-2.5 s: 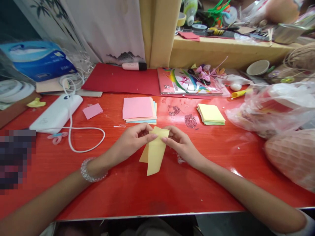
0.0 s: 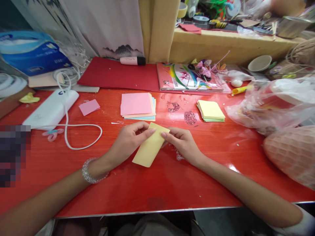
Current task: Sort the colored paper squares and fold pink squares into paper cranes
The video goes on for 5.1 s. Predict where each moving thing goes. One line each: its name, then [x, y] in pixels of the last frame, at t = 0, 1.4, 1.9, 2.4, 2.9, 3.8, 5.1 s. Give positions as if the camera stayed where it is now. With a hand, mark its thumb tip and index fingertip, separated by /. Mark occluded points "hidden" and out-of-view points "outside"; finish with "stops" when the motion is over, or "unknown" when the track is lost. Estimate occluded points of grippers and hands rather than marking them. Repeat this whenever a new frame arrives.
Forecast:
large yellow paper sheet: [151, 144] [151, 170] [152, 174] [134, 128] [154, 134] [151, 160] [151, 154]
left hand: [158, 130]/[153, 136] [161, 138]/[157, 142] [155, 140]/[152, 146] [124, 106]/[126, 109] [157, 160]/[162, 160] [157, 136]/[156, 140] [150, 130]/[149, 134]
right hand: [162, 134]/[160, 140] [156, 144]/[162, 155] [154, 148]/[162, 158] [150, 158]/[152, 166] [158, 137]/[159, 147] [157, 142]/[157, 152] [157, 144]/[160, 155]

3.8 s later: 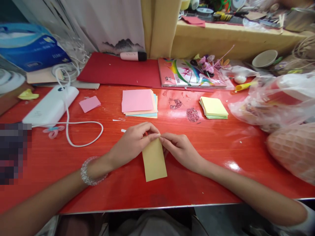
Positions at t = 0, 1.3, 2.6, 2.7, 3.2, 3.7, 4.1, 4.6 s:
large yellow paper sheet: [154, 157] [154, 151] [165, 137] [162, 141] [133, 122] [99, 109] [113, 129] [113, 129]
left hand: [160, 133]/[159, 137] [153, 127]/[151, 131] [163, 158]/[166, 154] [160, 141]/[162, 133] [131, 101]/[133, 105] [136, 117]/[132, 105] [135, 112]/[133, 107] [131, 102]/[132, 96]
right hand: [159, 139]/[160, 149] [160, 141]/[163, 152] [166, 128]/[164, 135] [164, 131]/[160, 136] [162, 132]/[154, 135] [160, 133]/[154, 141] [159, 136]/[154, 144] [159, 136]/[155, 145]

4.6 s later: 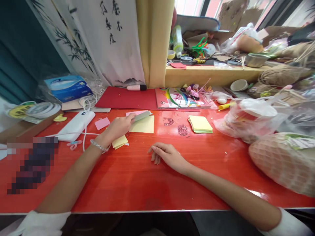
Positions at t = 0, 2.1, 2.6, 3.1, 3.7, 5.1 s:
large yellow paper sheet: [120, 142] hidden [126, 101] stops
stack of large pastel paper squares: [141, 119] [134, 103] stops
stack of small colored paper squares: [200, 124] [200, 124] [202, 125] [204, 129] [154, 129] [157, 134]

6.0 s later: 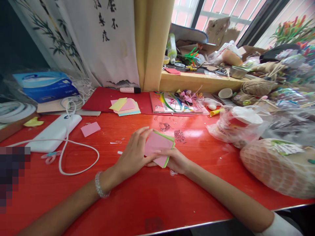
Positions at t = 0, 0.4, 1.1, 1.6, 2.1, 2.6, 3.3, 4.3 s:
stack of small colored paper squares: [160, 148] [158, 157] [160, 158] [162, 159] [156, 154] [157, 154] [159, 158] [160, 157]
small pink paper squares: hidden hidden hidden [155, 151] [125, 129] stops
left hand: [158, 153]/[153, 131] [157, 162]/[157, 143] [157, 160]/[151, 152] [150, 144]/[154, 144] [116, 137]/[128, 131] [134, 136]/[142, 126] [158, 163]/[157, 148] [158, 162]/[159, 147]
right hand: [156, 151]/[150, 142] [153, 166]/[145, 154] [153, 171]/[144, 156] [168, 153]/[149, 146] [157, 157]/[146, 151] [157, 158]/[149, 152] [156, 168]/[146, 155] [157, 169]/[147, 157]

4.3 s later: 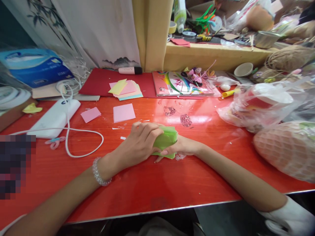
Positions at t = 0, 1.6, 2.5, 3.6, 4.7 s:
bright green paper squares: hidden [153, 128] [154, 109] [148, 109] [148, 109]
left hand: [162, 147]/[163, 132] [150, 125]/[148, 121] [148, 108]/[154, 108] [151, 138]/[146, 140] [156, 147]/[152, 140]

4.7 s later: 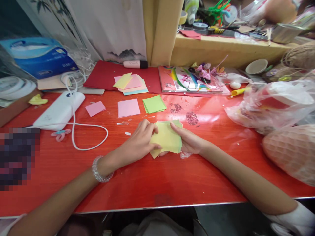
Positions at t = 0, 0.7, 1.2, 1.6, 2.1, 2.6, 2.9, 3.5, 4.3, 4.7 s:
stack of small colored paper squares: [168, 138] [168, 136] [167, 136] [167, 136] [168, 138] [167, 140] [168, 138] [168, 141] [175, 123] [172, 132]
bunch of small yellow paper slips: [157, 148] [155, 143] [96, 105] [93, 110] stops
small yellow paper square: hidden hidden [166, 137] [164, 136] [165, 139] [163, 125] [157, 117] [164, 132] [140, 133] hidden
left hand: [162, 144]/[157, 137] [159, 136]/[154, 141] [97, 101]/[91, 98] [149, 125]/[150, 113] [162, 156]/[166, 129] [156, 129]/[158, 131] [150, 122]/[150, 119] [158, 133]/[158, 136] [138, 124]/[136, 121] [161, 147]/[164, 130]
right hand: [168, 123]/[156, 126] [169, 123]/[155, 127] [170, 122]/[157, 128] [172, 121]/[156, 126] [171, 120]/[155, 128] [172, 130]/[159, 129] [167, 133]/[157, 130] [174, 132]/[158, 129] [177, 117]/[168, 114] [171, 124]/[159, 122]

